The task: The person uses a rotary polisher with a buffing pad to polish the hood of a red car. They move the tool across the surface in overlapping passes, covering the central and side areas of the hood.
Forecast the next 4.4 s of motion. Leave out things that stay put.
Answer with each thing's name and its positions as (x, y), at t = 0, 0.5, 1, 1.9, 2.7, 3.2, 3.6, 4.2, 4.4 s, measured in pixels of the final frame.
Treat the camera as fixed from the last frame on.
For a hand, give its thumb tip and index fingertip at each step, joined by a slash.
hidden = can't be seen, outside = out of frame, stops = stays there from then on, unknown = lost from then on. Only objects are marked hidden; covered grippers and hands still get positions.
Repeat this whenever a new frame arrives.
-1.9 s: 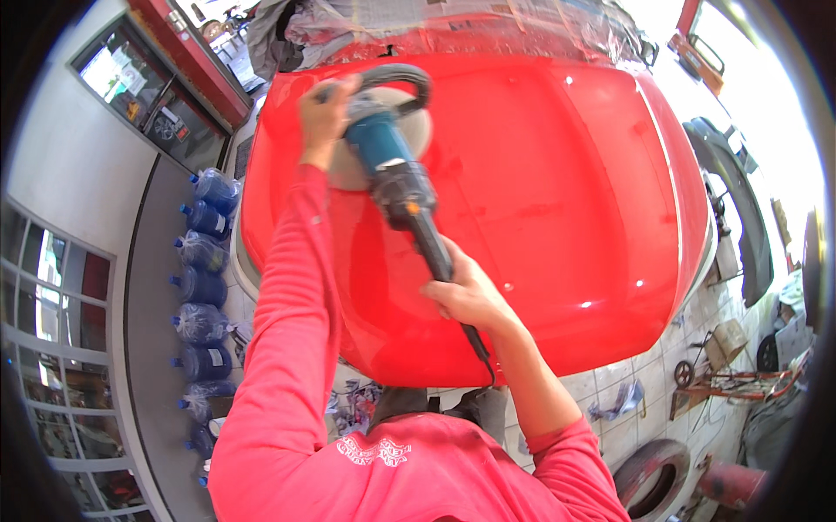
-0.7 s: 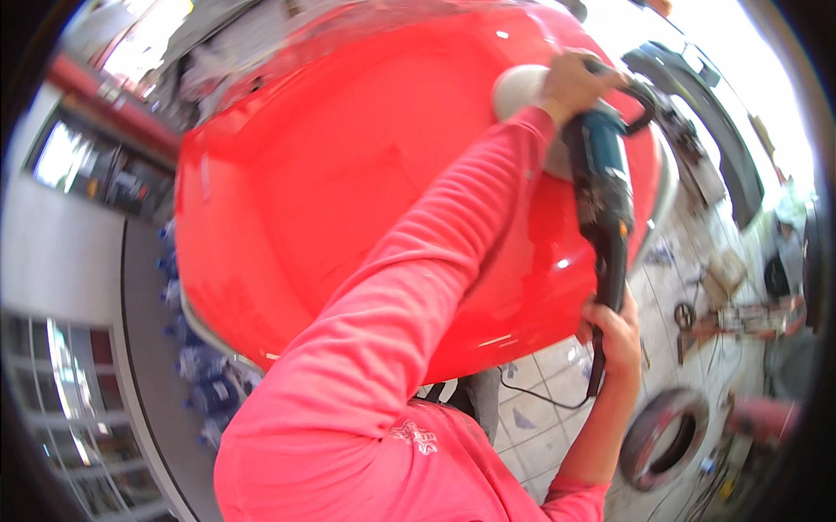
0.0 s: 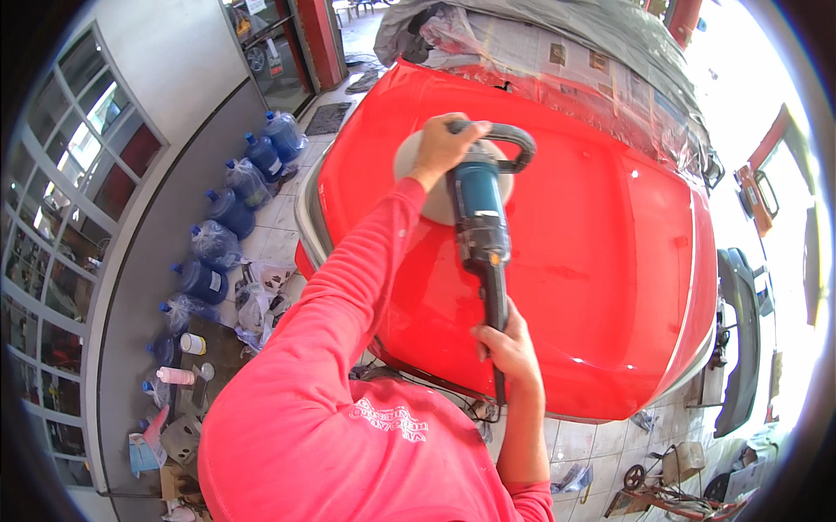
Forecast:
teal and black corded rotary polisher: (477, 209) (581, 244) (683, 348) (514, 266) (644, 362) (489, 342) (572, 416) (547, 449) (471, 406)
left hand: (489, 127)/(480, 139) (602, 170)/(585, 182) (727, 309)/(714, 299) (507, 161)/(498, 179) (699, 326)/(686, 320) (505, 323)/(490, 309) (614, 417)/(613, 402) (569, 478)/(571, 460) (462, 458)/(461, 437)
right hand: (477, 331)/(484, 299) (547, 368)/(560, 330) (628, 429)/(638, 412) (479, 406)/(494, 356) (555, 455)/(576, 432) (421, 433)/(440, 425) (487, 476)/(489, 471) (472, 487)/(476, 479) (408, 467)/(417, 463)

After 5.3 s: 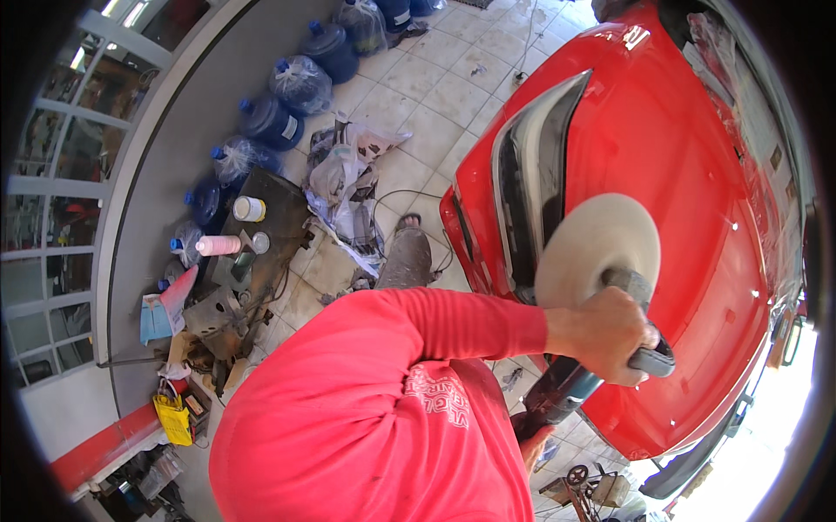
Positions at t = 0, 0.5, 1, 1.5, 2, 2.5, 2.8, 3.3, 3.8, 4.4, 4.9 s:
teal and black corded rotary polisher: (594, 326) (615, 246) (659, 203) (691, 135) (683, 57) (730, 98) (718, 88) (771, 203) (779, 232) (746, 127) (728, 100)
left hand: (635, 372)/(628, 349) (681, 261)/(672, 251) (725, 219)/(719, 216) (749, 148)/(740, 148) (716, 48)/(738, 57) (759, 96)/(771, 108) (749, 83)/(764, 98) (795, 215)/(801, 232) (798, 242)/(803, 257) (771, 123)/(783, 141) (752, 90)/(768, 107)
right hand: (566, 422)/(529, 405) (566, 361)/(514, 328) (591, 291)/(532, 245) (637, 173)/(586, 161) (612, 34)/(613, 74) (693, 70)/(710, 98) (681, 56)/(700, 83) (768, 195)/(775, 212) (780, 232)/(781, 248) (724, 109)/(734, 122) (686, 73)/(698, 94)

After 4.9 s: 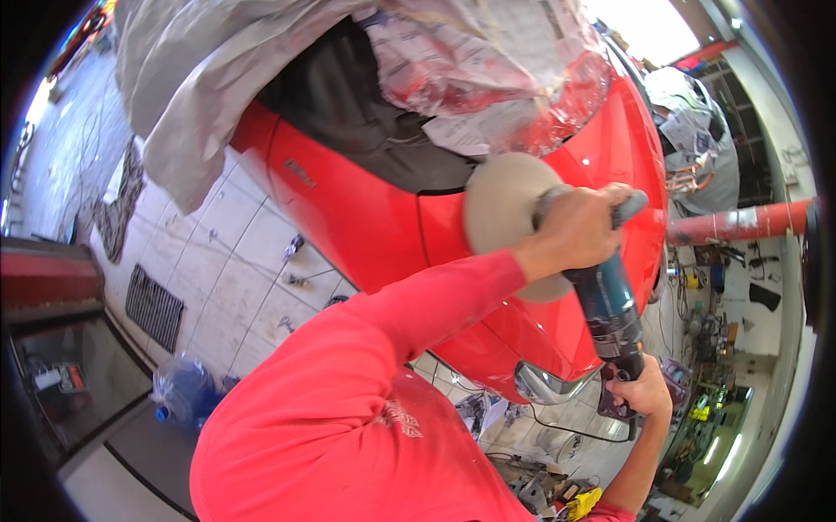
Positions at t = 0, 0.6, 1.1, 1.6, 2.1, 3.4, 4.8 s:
teal and black corded rotary polisher: (590, 268) (441, 301) (466, 356) (510, 387) (339, 281) (332, 267) (573, 407)
left hand: (612, 232)/(624, 197) (447, 294)/(485, 253) (484, 421)/(524, 405) (515, 439)/(548, 425) (336, 311)/(360, 264) (297, 275)/(308, 216) (616, 405)/(622, 385)
right hand: (609, 390)/(615, 375) (451, 415)/(465, 395) (418, 428)/(423, 421) (426, 430)/(431, 431) (353, 363)/(370, 350) (368, 363)/(390, 342) (494, 466)/(496, 466)

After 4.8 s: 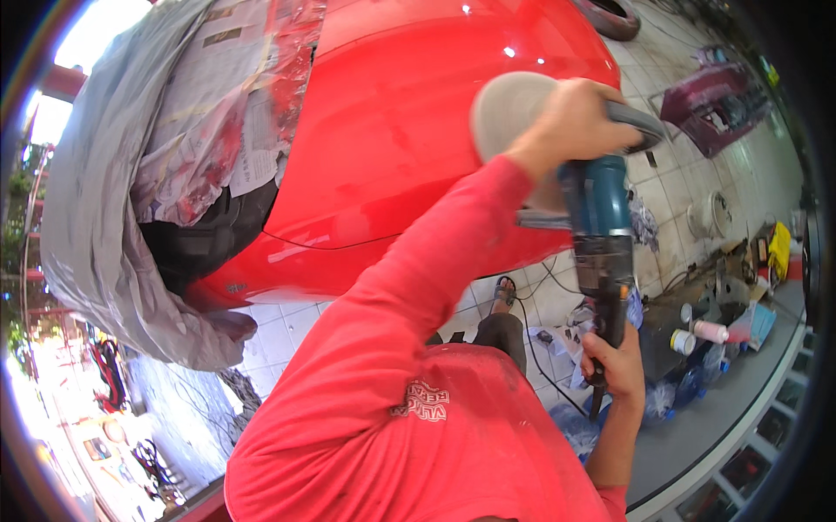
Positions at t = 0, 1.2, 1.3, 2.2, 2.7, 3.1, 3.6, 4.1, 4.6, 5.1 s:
teal and black corded rotary polisher: (590, 196) (586, 83) (579, 84) (391, 62) (401, 119) (406, 103) (368, 152) (643, 89) (609, 94) (346, 119)
left hand: (629, 138)/(614, 111) (571, 13)/(552, 9) (560, 14)/(543, 11) (323, 35)/(306, 15) (333, 87)/(300, 55) (338, 73)/(309, 41) (311, 109)/(300, 73) (620, 33)/(615, 20) (589, 33)/(589, 17) (287, 80)/(283, 48)
right hand: (581, 338)/(591, 333) (703, 176)/(693, 151) (700, 175)/(689, 150) (573, 67)/(557, 48) (590, 128)/(572, 106) (579, 123)/(563, 103) (553, 220)/(536, 179) (728, 175)/(722, 158) (696, 198)/(692, 179) (467, 238)/(444, 185)

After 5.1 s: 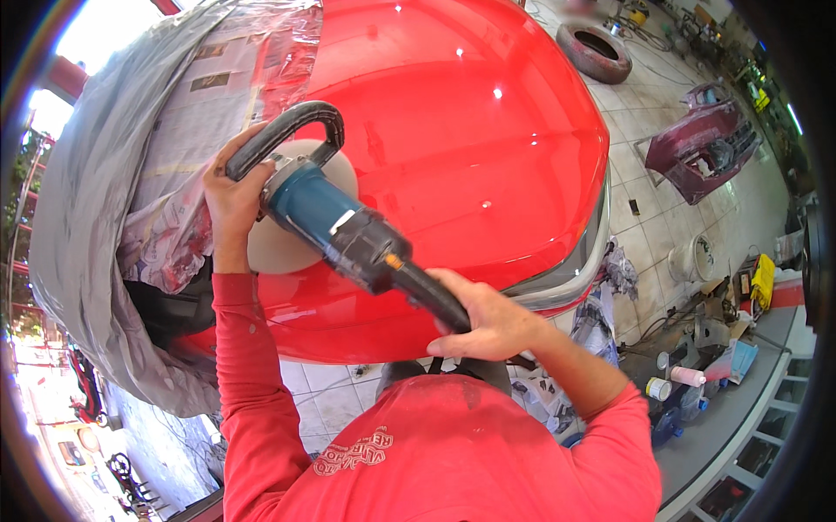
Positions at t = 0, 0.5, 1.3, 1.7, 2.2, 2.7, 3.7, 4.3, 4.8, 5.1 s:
teal and black corded rotary polisher: (329, 219) (534, 166) (431, 187) (416, 193) (606, 142) (524, 143) (557, 133) (450, 108) (383, 161) (515, 169)
left hand: (272, 162)/(269, 122) (529, 100)/(546, 79) (412, 111)/(424, 75) (381, 98)/(378, 73) (614, 81)/(608, 73) (517, 62)/(514, 51) (557, 61)/(532, 53) (441, 34)/(412, 36) (324, 86)/(314, 106) (482, 87)/(465, 91)
right hand: (440, 347)/(422, 289) (549, 317)/(543, 280) (436, 341)/(437, 298) (468, 351)/(446, 310) (595, 251)/(586, 230) (519, 286)/(515, 256) (589, 256)/(590, 230) (535, 190)/(538, 196) (469, 257)/(472, 249) (539, 266)/(534, 268)

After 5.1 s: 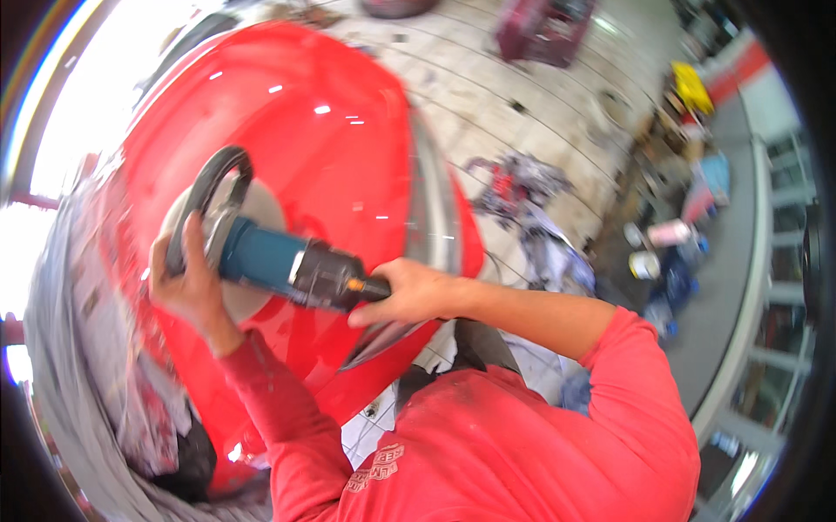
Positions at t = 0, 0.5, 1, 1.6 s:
teal and black corded rotary polisher: (268, 258) (449, 288) (653, 482) hidden
left hand: (191, 218)/(186, 231) (518, 300)/(482, 286) unknown
right hand: (352, 326)/(372, 309) (465, 387)/(471, 310) (583, 501)/(589, 438) unknown

